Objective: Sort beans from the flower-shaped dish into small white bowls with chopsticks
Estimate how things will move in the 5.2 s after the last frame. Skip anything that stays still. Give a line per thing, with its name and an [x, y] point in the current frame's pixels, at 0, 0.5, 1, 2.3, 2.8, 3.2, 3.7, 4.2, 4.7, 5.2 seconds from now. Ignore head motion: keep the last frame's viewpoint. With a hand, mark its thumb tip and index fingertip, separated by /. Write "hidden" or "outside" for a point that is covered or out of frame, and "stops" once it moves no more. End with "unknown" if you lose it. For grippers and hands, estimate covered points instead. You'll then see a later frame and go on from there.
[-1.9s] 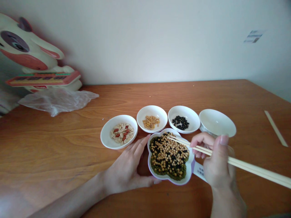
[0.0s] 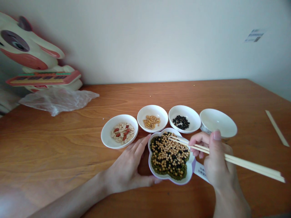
right hand: [214, 133]/[189, 149] [220, 135]/[191, 151] [219, 133]/[191, 150] [215, 134]/[191, 151] [219, 135]/[191, 151] [221, 135]/[191, 150] [223, 135]/[192, 150] [221, 135]/[192, 151] [242, 137]/[197, 150] [233, 135]/[189, 140]

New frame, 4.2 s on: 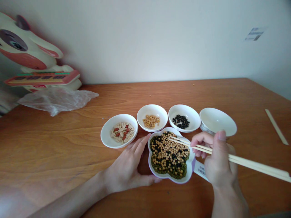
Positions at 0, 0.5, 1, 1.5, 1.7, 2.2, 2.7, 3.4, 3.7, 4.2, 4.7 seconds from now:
pair of wooden chopsticks: [230, 158] [230, 158] [224, 161] [224, 159] [225, 160] [222, 165] [221, 164] [225, 164] [221, 160] [224, 165] [223, 164]
right hand: [221, 133]/[192, 150] [242, 136]/[197, 149] [232, 134]/[189, 139] [234, 135]/[190, 145] [222, 136]/[187, 149] [218, 144]/[185, 161] [209, 140]/[184, 160] [265, 151]/[197, 148] [230, 134]/[186, 139] [241, 147]/[192, 157] [213, 140]/[186, 160]

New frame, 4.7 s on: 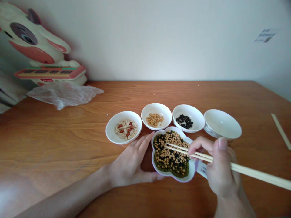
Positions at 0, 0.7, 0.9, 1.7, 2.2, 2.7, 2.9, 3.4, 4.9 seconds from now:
pair of wooden chopsticks: [229, 165] [229, 166] [228, 164] [231, 166] [229, 162] [228, 165] [227, 165] [220, 161] [228, 162]
right hand: [220, 140]/[190, 159] [220, 141]/[189, 158] [219, 141]/[188, 158] [276, 158]/[202, 155] [249, 143]/[192, 143] [250, 148]/[194, 158] [225, 143]/[187, 158] [214, 139]/[184, 155] [258, 143]/[195, 145]

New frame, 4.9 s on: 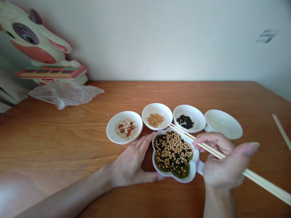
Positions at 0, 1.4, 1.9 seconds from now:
pair of wooden chopsticks: [230, 162] [230, 164] [222, 160]
right hand: [260, 144]/[196, 146] [231, 141]/[190, 151] [224, 138]/[187, 148]

